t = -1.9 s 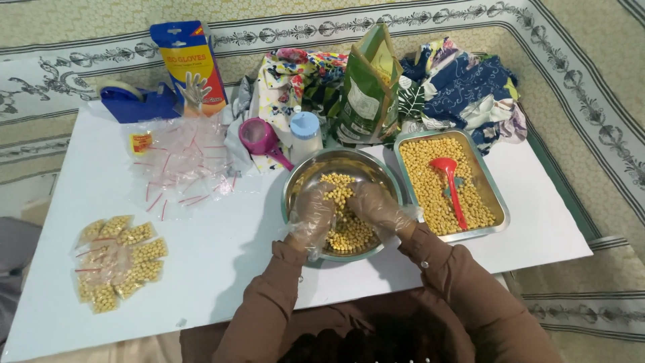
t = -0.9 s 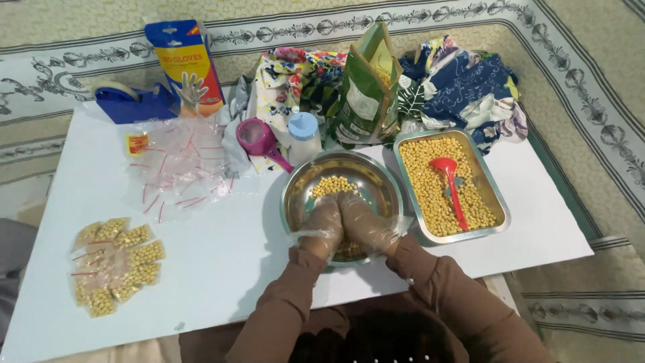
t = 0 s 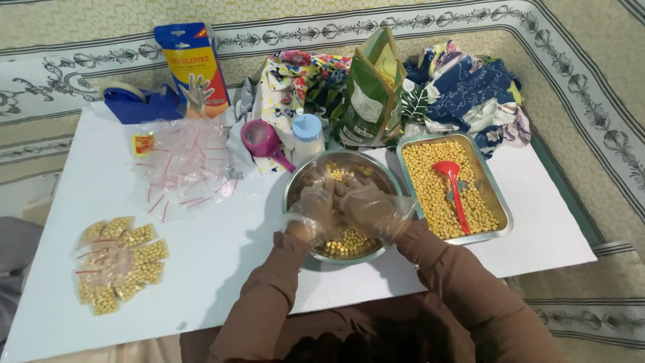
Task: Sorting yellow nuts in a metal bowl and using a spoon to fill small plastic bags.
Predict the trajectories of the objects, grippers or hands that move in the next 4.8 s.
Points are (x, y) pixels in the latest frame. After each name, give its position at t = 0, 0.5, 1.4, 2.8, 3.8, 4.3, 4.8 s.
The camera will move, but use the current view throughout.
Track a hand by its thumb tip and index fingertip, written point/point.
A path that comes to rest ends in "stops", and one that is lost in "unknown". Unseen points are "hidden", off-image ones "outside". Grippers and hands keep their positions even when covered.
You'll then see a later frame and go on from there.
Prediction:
loose heap of yellow nuts: (343, 214) (346, 204) (346, 215) (345, 217) (352, 218) (344, 200) (351, 214)
left hand: (339, 240)/(329, 188) (337, 213)/(336, 211) (334, 240)/(329, 193) (337, 229)/(332, 189) (327, 211)/(328, 214) (346, 209)/(349, 211) (336, 191)/(338, 186)
right hand: (336, 216)/(341, 206) (338, 225)/(344, 215) (364, 219)/(353, 191) (353, 230)/(341, 182) (340, 198)/(346, 185) (368, 205)/(375, 223) (348, 189)/(339, 187)

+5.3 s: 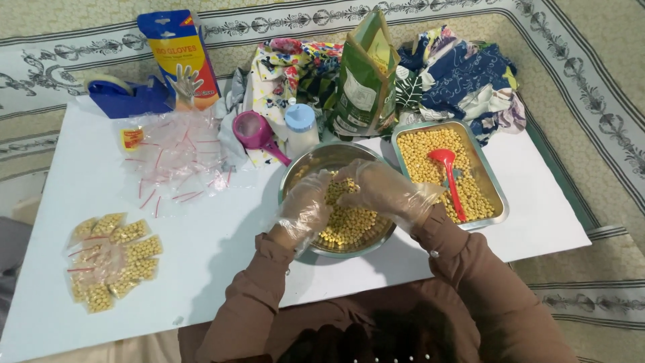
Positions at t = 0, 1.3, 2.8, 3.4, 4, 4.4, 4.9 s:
small clear zip bag: hidden hidden hidden hidden (213, 175) (203, 178) (198, 196)
left hand: (329, 205)/(334, 185) (332, 190)/(341, 168) (287, 202)/(288, 195) (199, 191)/(185, 178) (213, 230)/(211, 229) (216, 201)/(189, 184) (219, 189)/(182, 172)
right hand: (341, 201)/(338, 182) (331, 186)/(324, 177) (321, 193)/(320, 187) (206, 178)/(204, 167) (217, 170)/(222, 162) (214, 171)/(215, 168) (207, 186)/(210, 185)

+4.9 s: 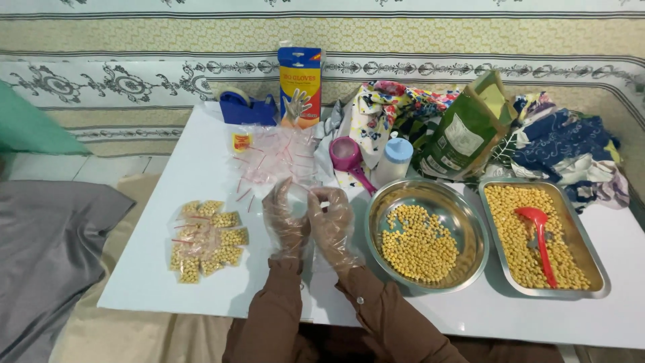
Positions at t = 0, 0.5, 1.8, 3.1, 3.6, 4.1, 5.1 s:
small clear zip bag: (300, 201) (369, 197) (423, 195) (412, 207) (421, 211) (423, 213) (426, 210)
left hand: (315, 199)/(291, 177) (380, 188)/(356, 169) (427, 202)/(418, 186) (406, 204)/(412, 187) (409, 191)/(418, 192) (421, 189)/(430, 193) (430, 199)/(438, 199)
right hand: (314, 193)/(315, 193) (381, 195)/(386, 196) (425, 186)/(424, 192) (415, 256)/(426, 252) (443, 208)/(435, 203) (429, 208)/(422, 203) (432, 249)/(443, 225)

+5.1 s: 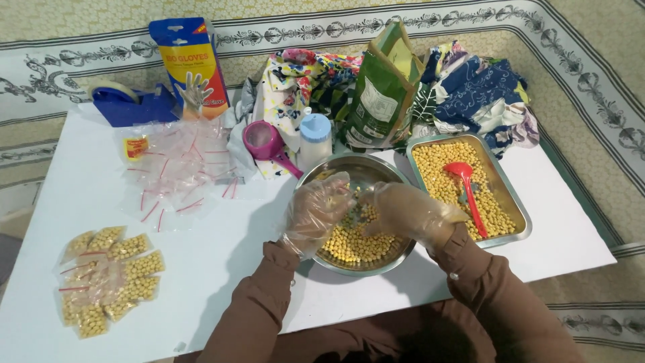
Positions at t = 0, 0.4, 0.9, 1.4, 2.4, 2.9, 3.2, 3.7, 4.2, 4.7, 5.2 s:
small clear zip bag: (338, 197) (337, 198) (345, 204) (344, 205) (332, 188) (342, 196) (344, 199) (345, 200) (348, 201) stops
left hand: (339, 184)/(348, 182) (361, 213)/(352, 184) (361, 215)/(361, 189) (356, 204)/(355, 190) (350, 190)/(345, 170) (366, 204)/(355, 180) (371, 209)/(362, 190) (367, 212)/(358, 190) (371, 208)/(361, 188) (359, 212)/(360, 191) (364, 209)/(365, 191)
right hand: (358, 233)/(368, 202) (364, 242)/(366, 223) (365, 196)/(356, 189) (352, 200)/(341, 194) (349, 253)/(351, 228) (377, 196)/(367, 189) (361, 192)/(349, 184) (359, 196)/(344, 189) (357, 186)/(346, 183) (362, 182)/(349, 183) (361, 187)/(347, 187)

